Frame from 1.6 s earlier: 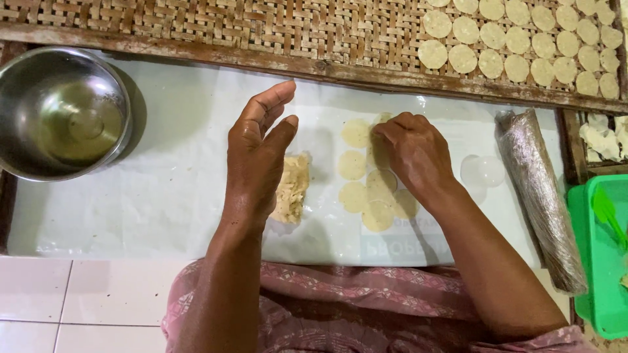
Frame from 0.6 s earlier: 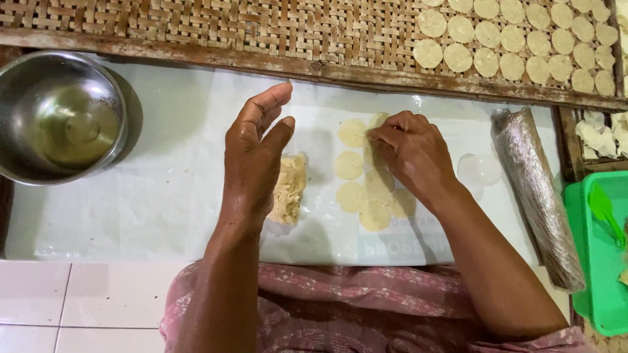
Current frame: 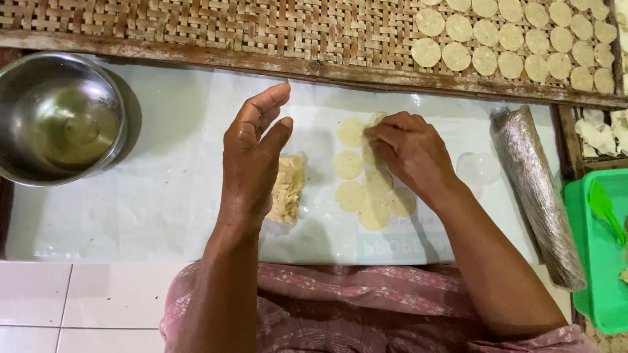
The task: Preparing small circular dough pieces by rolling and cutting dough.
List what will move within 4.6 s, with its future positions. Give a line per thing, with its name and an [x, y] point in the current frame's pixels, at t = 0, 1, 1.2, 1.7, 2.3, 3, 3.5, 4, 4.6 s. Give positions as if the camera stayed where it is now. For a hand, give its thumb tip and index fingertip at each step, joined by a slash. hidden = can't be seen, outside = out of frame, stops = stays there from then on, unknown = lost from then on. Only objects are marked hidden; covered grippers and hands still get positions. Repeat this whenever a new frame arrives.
small dough scrap: [369, 133] [379, 132] [379, 132] [370, 140] [365, 139] [382, 139] [401, 116] hidden hidden
left hand: [288, 124]/[285, 87] [288, 122]/[284, 85] [288, 123]/[285, 85] [288, 123]/[285, 85] [288, 123]/[285, 87] [287, 121]/[285, 85] [281, 113]/[275, 77] [260, 114]/[254, 76] [271, 111]/[262, 75]
right hand: [378, 142]/[368, 139] [392, 136]/[394, 128] [409, 128]/[396, 124] [377, 145]/[370, 137] [371, 141]/[368, 134] [374, 145]/[373, 137] [398, 119]/[413, 103] [313, 187]/[303, 179] [297, 199]/[287, 202]

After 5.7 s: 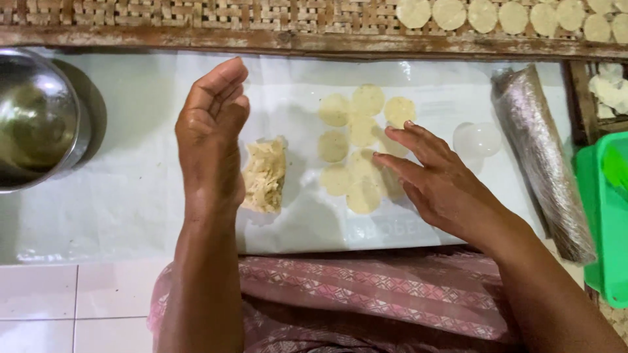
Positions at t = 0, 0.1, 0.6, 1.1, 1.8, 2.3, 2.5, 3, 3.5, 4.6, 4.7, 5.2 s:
small dough scrap: hidden hidden hidden hidden hidden [375, 181] [391, 179] [370, 189] [356, 164] hidden hidden hidden
left hand: [244, 108]/[237, 69] [247, 109]/[243, 69] [252, 112]/[246, 73] [253, 112]/[250, 74] [251, 112]/[248, 75] [252, 113]/[250, 75] [253, 114]/[249, 75] [255, 111]/[252, 73] [254, 111]/[252, 72] [214, 102]/[203, 57] [216, 103]/[205, 58] [238, 105]/[232, 64]
right hand: [408, 181]/[376, 158] [402, 182]/[367, 158] [384, 195]/[350, 176] [377, 193]/[358, 185] [374, 190]/[361, 187] [392, 183]/[386, 178] [417, 182]/[403, 177] [395, 188]/[378, 194] [389, 179]/[358, 163] [286, 198]/[264, 183] [296, 185]/[264, 178] [430, 168]/[436, 165]

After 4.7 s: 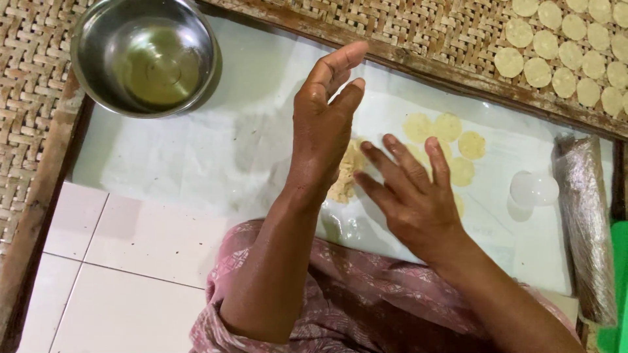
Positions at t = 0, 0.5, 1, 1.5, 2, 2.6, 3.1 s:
left hand: [359, 92]/[363, 53] [373, 99]/[377, 63] [374, 104]/[379, 72] [380, 97]/[382, 61] [381, 101]/[384, 67] stops
right hand: [378, 184]/[355, 169] [490, 201]/[495, 200] [514, 183]/[505, 178] [485, 134]/[470, 122] [464, 129]/[456, 114] [458, 141]/[456, 128] [470, 136]/[457, 132]

